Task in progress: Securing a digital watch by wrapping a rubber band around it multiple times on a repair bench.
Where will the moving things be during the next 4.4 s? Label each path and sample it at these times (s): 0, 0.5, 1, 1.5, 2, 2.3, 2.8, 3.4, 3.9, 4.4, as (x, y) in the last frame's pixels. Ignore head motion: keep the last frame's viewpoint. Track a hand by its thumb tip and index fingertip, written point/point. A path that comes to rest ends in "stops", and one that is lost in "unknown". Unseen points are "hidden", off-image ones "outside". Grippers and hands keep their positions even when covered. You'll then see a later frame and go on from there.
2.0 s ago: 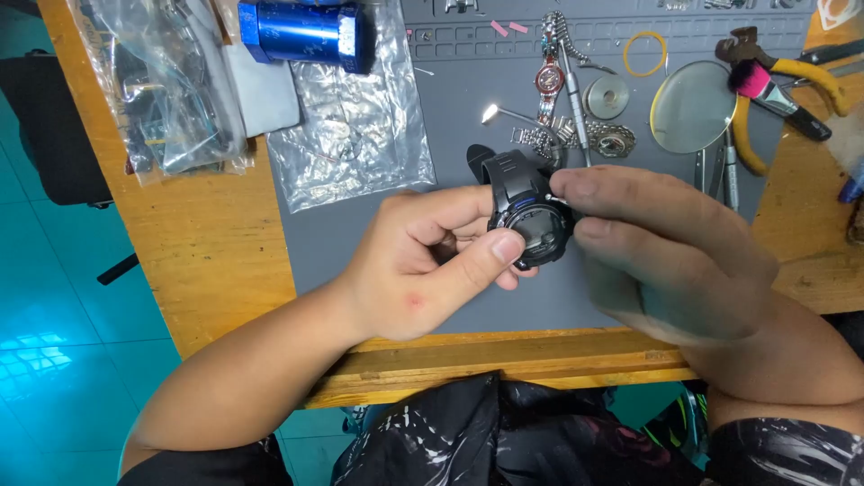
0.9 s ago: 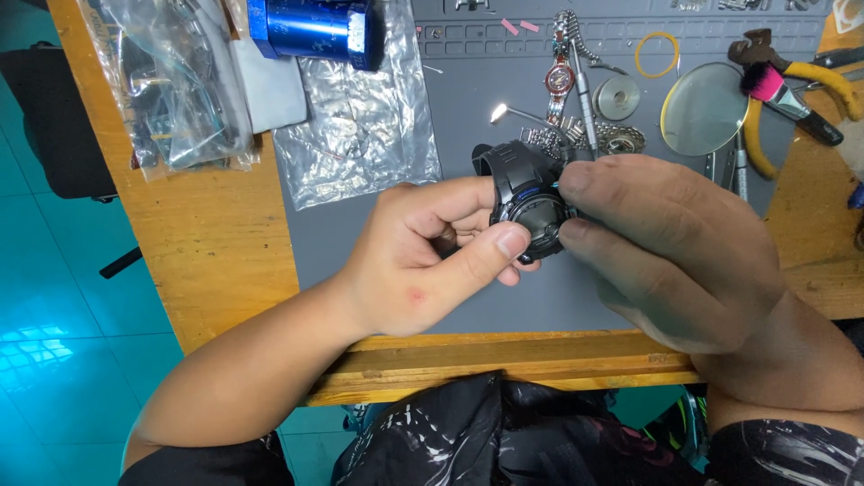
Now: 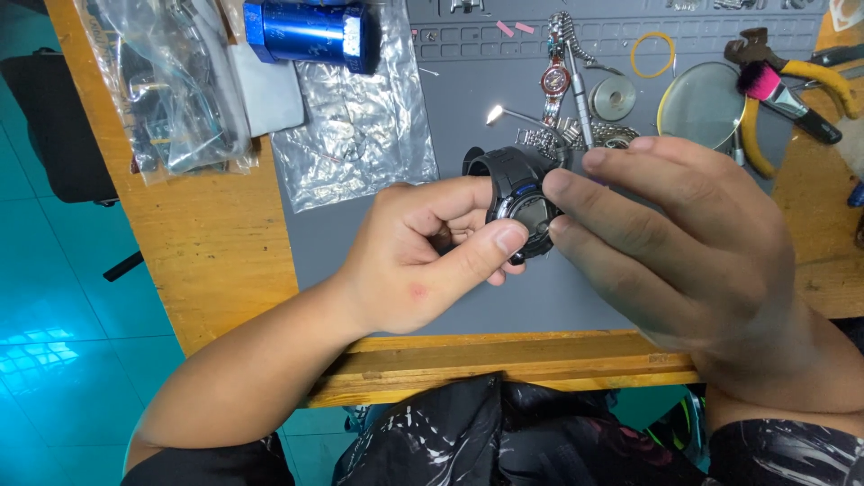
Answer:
black digital watch: (525, 216) (523, 223) (530, 223) (530, 226) (526, 222) (521, 215) (496, 198) (495, 192) (490, 182) (493, 172)
black watch bezel ring: hidden hidden hidden hidden hidden hidden (548, 196) (536, 191) (604, 204) (618, 197)
left hand: (512, 237)/(526, 229) (511, 218)/(505, 253) (511, 227)/(511, 255) (513, 231)/(519, 251) (512, 229)/(519, 242) (506, 216)/(511, 245) (463, 198)/(498, 201) (471, 201)/(495, 172) (464, 200)/(499, 165) (466, 195)/(507, 165)
right hand: (586, 217)/(569, 227) (588, 185)/(573, 224) (577, 237)/(579, 239) (586, 233)/(571, 237) (576, 230)/(562, 236) (576, 230)/(570, 240) (575, 220)/(578, 202) (547, 227)/(535, 210) (634, 224)/(598, 183) (648, 162)/(632, 149)

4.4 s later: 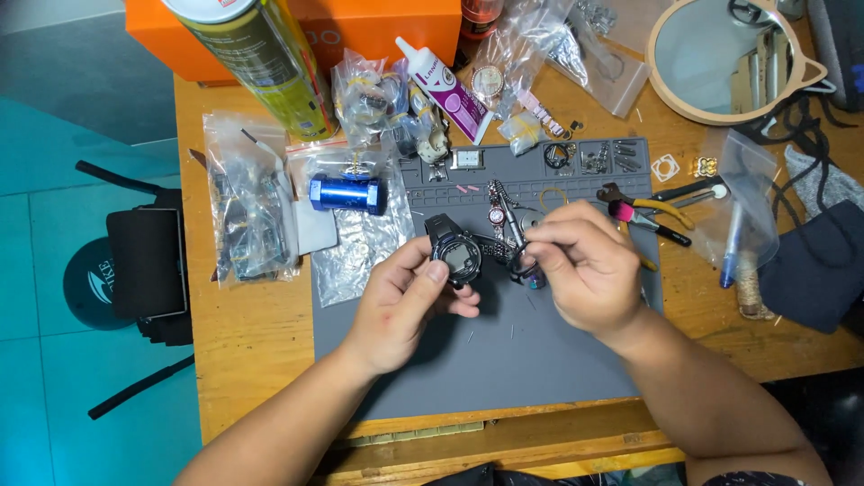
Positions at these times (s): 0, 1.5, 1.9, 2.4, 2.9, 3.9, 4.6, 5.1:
black digital watch: (456, 257) (453, 253) (484, 272) (484, 274) (478, 278) (487, 289) (484, 293) (479, 293)
black watch bezel ring: (524, 262) (483, 283) (492, 276) (491, 277) (482, 283) (489, 297) hidden hidden
left hand: (441, 269)/(465, 254) (439, 262)/(461, 252) (464, 287)/(484, 259) (462, 289)/(484, 267) (479, 305)/(489, 276) (483, 307)/(490, 282) (481, 310)/(482, 287) (478, 305)/(481, 281)
right hand: (533, 242)/(526, 237) (486, 299)/(495, 284) (493, 303)/(519, 264) (490, 300)/(509, 266) (491, 303)/(503, 280) (511, 294)/(506, 278) (508, 299)/(509, 287) (500, 302)/(503, 286)

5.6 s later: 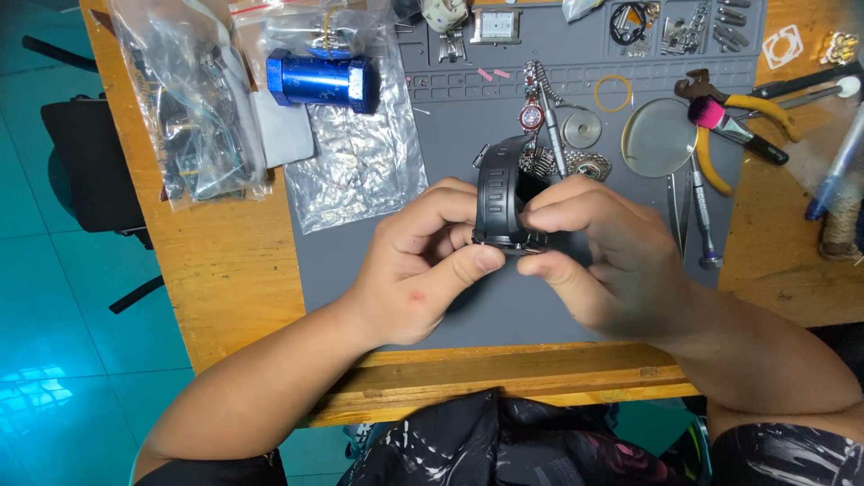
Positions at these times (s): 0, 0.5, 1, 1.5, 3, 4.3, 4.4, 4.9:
black digital watch: (505, 236) (504, 244) (498, 248) (519, 248) (496, 237) (492, 245) (493, 247) (502, 237)
left hand: (494, 253)/(502, 224) (503, 266)/(509, 233) (491, 265)/(501, 236) (488, 263)/(524, 227) (500, 270)/(516, 189) (496, 271)/(520, 218) (498, 271)/(525, 224) (502, 278)/(529, 206)
right hand: (526, 256)/(537, 223) (519, 263)/(527, 224) (512, 261)/(520, 230) (532, 262)/(540, 226) (515, 250)/(537, 229) (511, 253)/(545, 218) (517, 256)/(543, 203) (534, 239)/(532, 179)

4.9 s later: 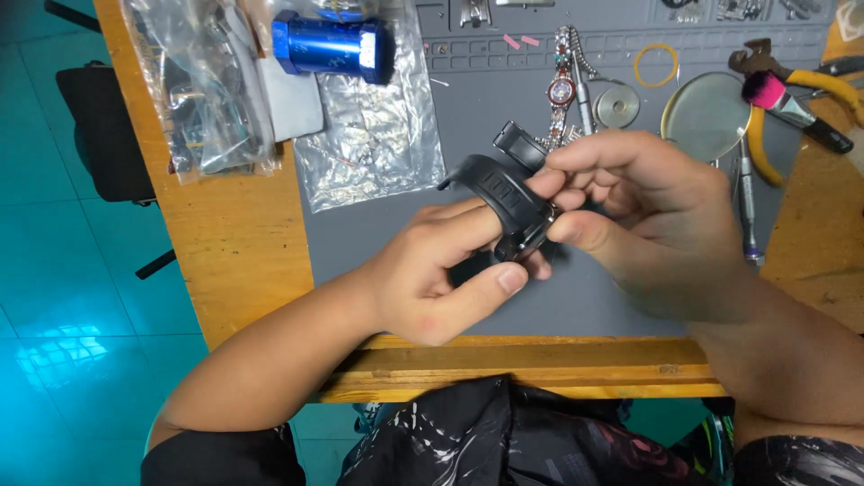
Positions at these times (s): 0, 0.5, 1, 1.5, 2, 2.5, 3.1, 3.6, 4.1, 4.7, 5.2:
black digital watch: (521, 227) (500, 178) (502, 224) (561, 226) (543, 248) (539, 233) (541, 238) (532, 215) (449, 131) (479, 170) (485, 211)
black watch strap half with buckle: (521, 147) (521, 147) (521, 147) (521, 147) (521, 147) (521, 147) (521, 147) (521, 147) (533, 162) (616, 116) (542, 148)
left hand: (519, 272)/(554, 195) (470, 198)/(519, 198) (480, 209)/(509, 245) (539, 284)/(500, 218) (508, 264)/(525, 234) (510, 247)/(516, 218) (509, 255)/(520, 224) (529, 243)/(525, 200) (432, 143)/(421, 116) (470, 209)/(454, 186) (477, 212)/(485, 207)
right hand: (557, 230)/(559, 163) (560, 208)/(545, 203) (526, 247)/(554, 208) (613, 231)/(601, 206) (577, 228)/(563, 235) (548, 234)/(556, 211) (563, 243)/(557, 219) (550, 205)/(553, 185) (523, 195)/(534, 142) (595, 172)/(622, 117) (557, 178)/(521, 157)

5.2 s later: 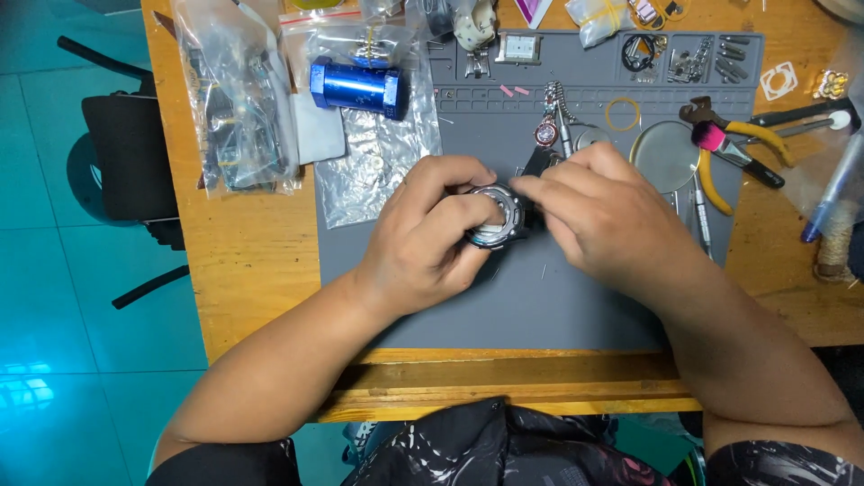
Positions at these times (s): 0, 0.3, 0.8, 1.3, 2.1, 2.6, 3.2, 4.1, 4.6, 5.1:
black digital watch: (494, 216) (481, 218) (484, 210) (493, 205) (491, 227) (500, 238) (488, 220) (472, 221) (476, 232) (486, 237)
black watch strap half with buckle: (536, 171) (563, 208) (558, 212) (546, 209) (545, 234) (549, 242) (533, 230) (516, 214) (463, 186) (471, 191)
left hand: (487, 217)/(494, 212) (489, 215)/(494, 186) (501, 223)/(519, 165) (510, 235)/(515, 174) (512, 253)/(515, 204) (515, 261)/(522, 217) (505, 235)/(498, 200) (491, 199)/(490, 196) (483, 193)/(492, 191) (490, 203)/(500, 203)
right hand: (548, 198)/(518, 179) (580, 179)/(581, 186) (550, 230)/(565, 213) (542, 232)/(551, 206) (531, 254)/(534, 220) (525, 259)/(538, 232) (520, 272)/(542, 186) (460, 320)/(483, 203) (519, 257)/(525, 244) (517, 255)/(531, 245)

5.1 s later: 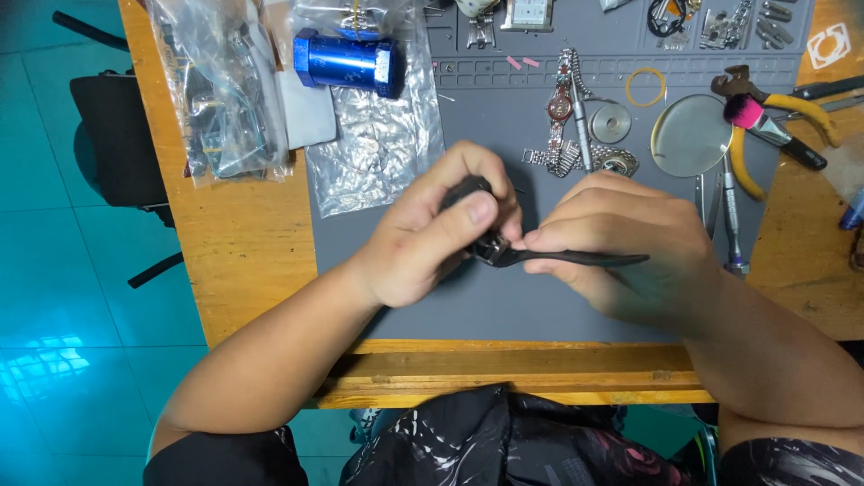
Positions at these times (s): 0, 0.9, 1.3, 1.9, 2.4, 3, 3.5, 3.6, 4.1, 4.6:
black digital watch: (486, 240) (510, 267) (495, 245) (485, 252) (501, 246) (512, 245) (533, 211) (535, 209) (517, 204) (499, 188)
left hand: (489, 205)/(501, 203) (532, 296)/(540, 261) (519, 265)/(526, 245) (526, 271)/(515, 207) (482, 240)/(500, 176) (502, 242)/(512, 175) (533, 245)/(531, 166) (528, 241)/(532, 163) (519, 222)/(519, 173) (506, 202)/(505, 155)
right hand: (521, 257)/(536, 248) (527, 270)/(560, 258) (529, 233)/(522, 233) (523, 248)/(497, 235) (514, 244)/(510, 220) (526, 223)/(505, 216) (547, 203)/(551, 163) (548, 204)/(551, 166) (537, 222)/(543, 153) (694, 76)/(703, 53)

